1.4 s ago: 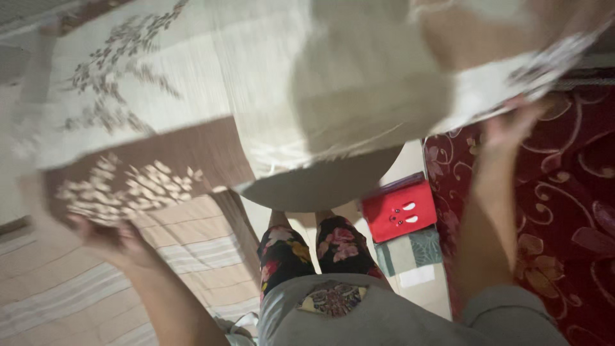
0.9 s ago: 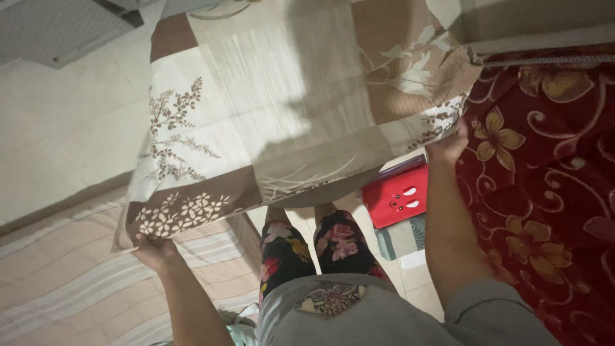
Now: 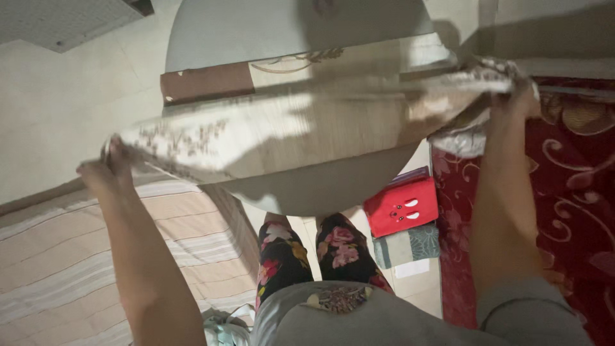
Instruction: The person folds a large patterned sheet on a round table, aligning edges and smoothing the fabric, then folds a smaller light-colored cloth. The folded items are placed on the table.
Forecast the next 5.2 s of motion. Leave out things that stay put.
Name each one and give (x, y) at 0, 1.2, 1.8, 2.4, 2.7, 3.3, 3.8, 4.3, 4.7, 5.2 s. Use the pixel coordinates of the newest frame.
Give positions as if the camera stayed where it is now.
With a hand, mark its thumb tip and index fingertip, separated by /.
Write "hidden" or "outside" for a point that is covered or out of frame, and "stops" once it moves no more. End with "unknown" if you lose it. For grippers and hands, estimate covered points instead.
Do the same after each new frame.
cream and brown floral patchwork sheet: (312, 120) (291, 96) (288, 101) (287, 93) (289, 92) (317, 95) (312, 91) (329, 101) (318, 106) (308, 112)
left hand: (79, 163)/(98, 153) (39, 118)/(39, 122) (15, 178)/outside (42, 84)/(24, 76) (33, 72)/(10, 67) (164, 121)/(162, 114) (175, 152)/(165, 136) (184, 163)/(177, 142) (195, 167)/(176, 162) (242, 167)/(244, 169)
right hand: (524, 74)/(522, 72) (427, 37)/(432, 21) (438, 77)/(438, 75) (433, 26)/(426, 21) (446, 23)/(441, 25) (327, 44)/(337, 44) (317, 44)/(318, 35) (397, 63)/(388, 52) (320, 56)/(322, 49) (233, 84)/(226, 57)

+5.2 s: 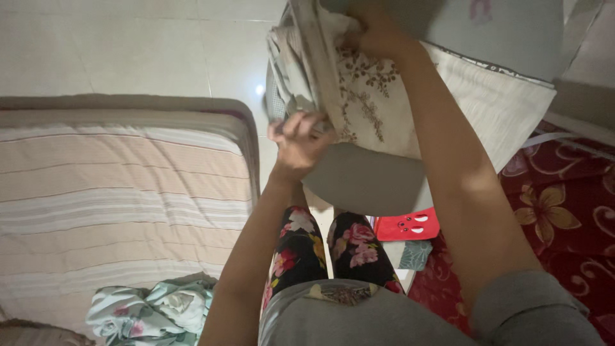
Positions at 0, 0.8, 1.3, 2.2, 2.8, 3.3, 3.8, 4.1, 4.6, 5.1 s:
cream and brown floral patchwork sheet: (413, 96) (403, 95) (408, 91) (408, 98) (391, 96) (386, 86) (399, 85) (403, 83) stops
left hand: (320, 132)/(324, 134) (289, 123)/(277, 105) (279, 127)/(279, 121) (283, 111)/(281, 93) (268, 134)/(268, 99) (269, 118)/(265, 114) (283, 113)/(271, 108) (268, 114)/(265, 104) (274, 126)/(279, 112) (289, 128)/(284, 119)
right hand: (340, 42)/(342, 13) (320, 67)/(317, 19) (367, 154)/(345, 146) (340, 203)/(325, 193) (314, 51)/(312, 39) (290, 21)/(296, 13) (312, 35)/(301, 10) (288, 78)/(285, 73) (294, 78)/(288, 70) (294, 59)/(292, 57)

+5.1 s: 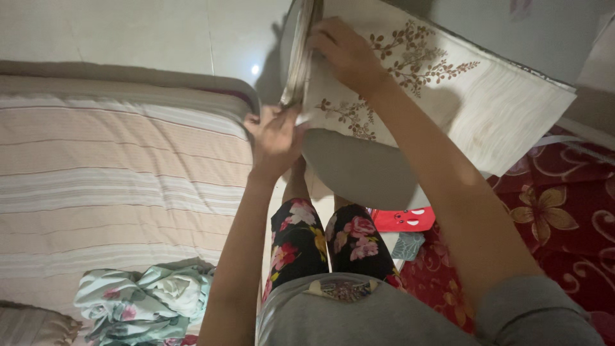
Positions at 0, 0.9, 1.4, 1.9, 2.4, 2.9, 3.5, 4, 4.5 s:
cream and brown floral patchwork sheet: (428, 86) (447, 108) (436, 106) (407, 103) (394, 99) (409, 118) (401, 111) (391, 112) (415, 114)
left hand: (300, 122)/(296, 113) (366, 106)/(367, 83) (376, 74)/(377, 38) (285, 111)/(259, 97) (193, 86)/(174, 82) (322, 99)/(290, 92) (264, 94)/(264, 83) (370, 96)/(352, 64) (355, 93)/(335, 52)
right hand: (313, 49)/(311, 48) (398, 88)/(413, 64) (478, 104)/(506, 90) (485, 164)/(492, 173) (481, 180)/(475, 172) (425, 170)/(432, 166) (459, 170)/(469, 162) (416, 173)/(420, 172) (502, 177)/(545, 197)

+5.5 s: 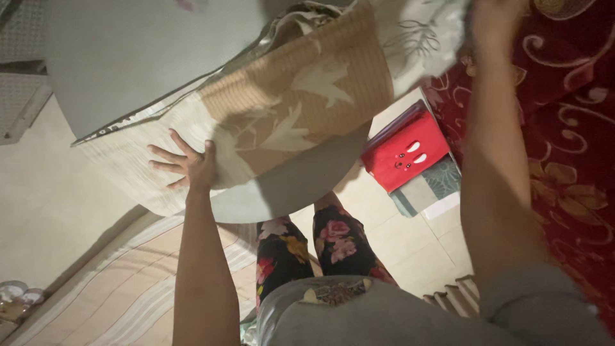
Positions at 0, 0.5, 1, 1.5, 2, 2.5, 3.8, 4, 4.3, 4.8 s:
cream and brown floral patchwork sheet: (269, 111) (267, 115) (260, 121) (255, 119) (260, 118) (251, 126) (245, 146) (245, 146) (239, 151) (246, 147)
left hand: (212, 145)/(171, 132) (202, 141)/(168, 134) (197, 143)/(165, 137) (213, 189)/(218, 185) (222, 185)/(224, 179) (257, 108)/(227, 73) (363, 163)/(376, 150) (361, 157)/(371, 144) (365, 146)/(367, 124) (346, 86)/(342, 69)

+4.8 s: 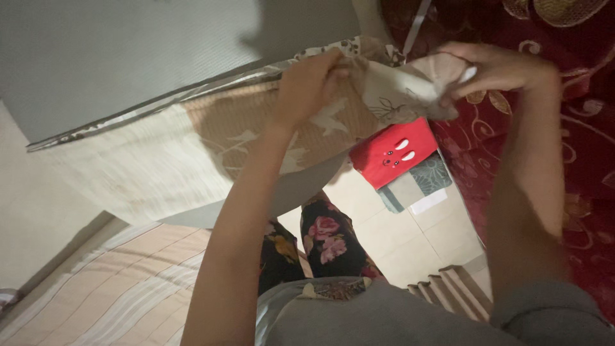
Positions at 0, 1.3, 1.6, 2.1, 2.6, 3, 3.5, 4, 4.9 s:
cream and brown floral patchwork sheet: (235, 135) (231, 118) (232, 107) (227, 101) (228, 113) (232, 107) (228, 105) (239, 111) (234, 104)
left hand: (345, 72)/(341, 53) (83, 139)/(77, 116) (116, 124)/(79, 111) (197, 127)/(162, 106) (242, 102)/(227, 74) (239, 99)/(219, 74) (240, 100)/(218, 73) (205, 172)/(193, 158) (118, 203)/(117, 186)
right hand: (456, 91)/(441, 68) (427, 3)/(422, 13) (396, 43)/(388, 42) (386, 69)/(391, 70) (256, 84)/(247, 54) (343, 1)/outside (351, 14)/outside (323, 127)/(290, 102) (352, 77)/(325, 68)

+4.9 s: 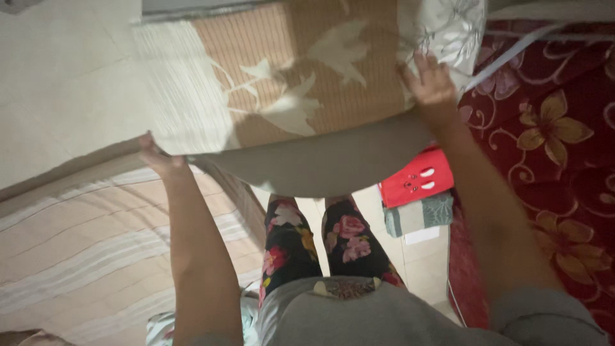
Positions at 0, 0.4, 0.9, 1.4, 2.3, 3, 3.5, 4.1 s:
cream and brown floral patchwork sheet: (303, 75) (292, 159) (310, 71) (295, 72) (304, 70) (307, 71) (308, 74) (316, 74)
left hand: (146, 138)/(149, 121) (53, 173)/(27, 166) (233, 42)/(208, 16) (313, 91)/(313, 64) (312, 89)/(304, 64) (308, 92)/(301, 67) (317, 95)/(312, 67) (249, 47)/(245, 17)
right hand: (421, 84)/(402, 68) (534, 138)/(521, 112) (452, 30)/outside (458, 85)/(472, 80) (480, 84)/(480, 85) (502, 35)/(496, 33) (507, 30)/(506, 37) (446, 45)/(473, 10)

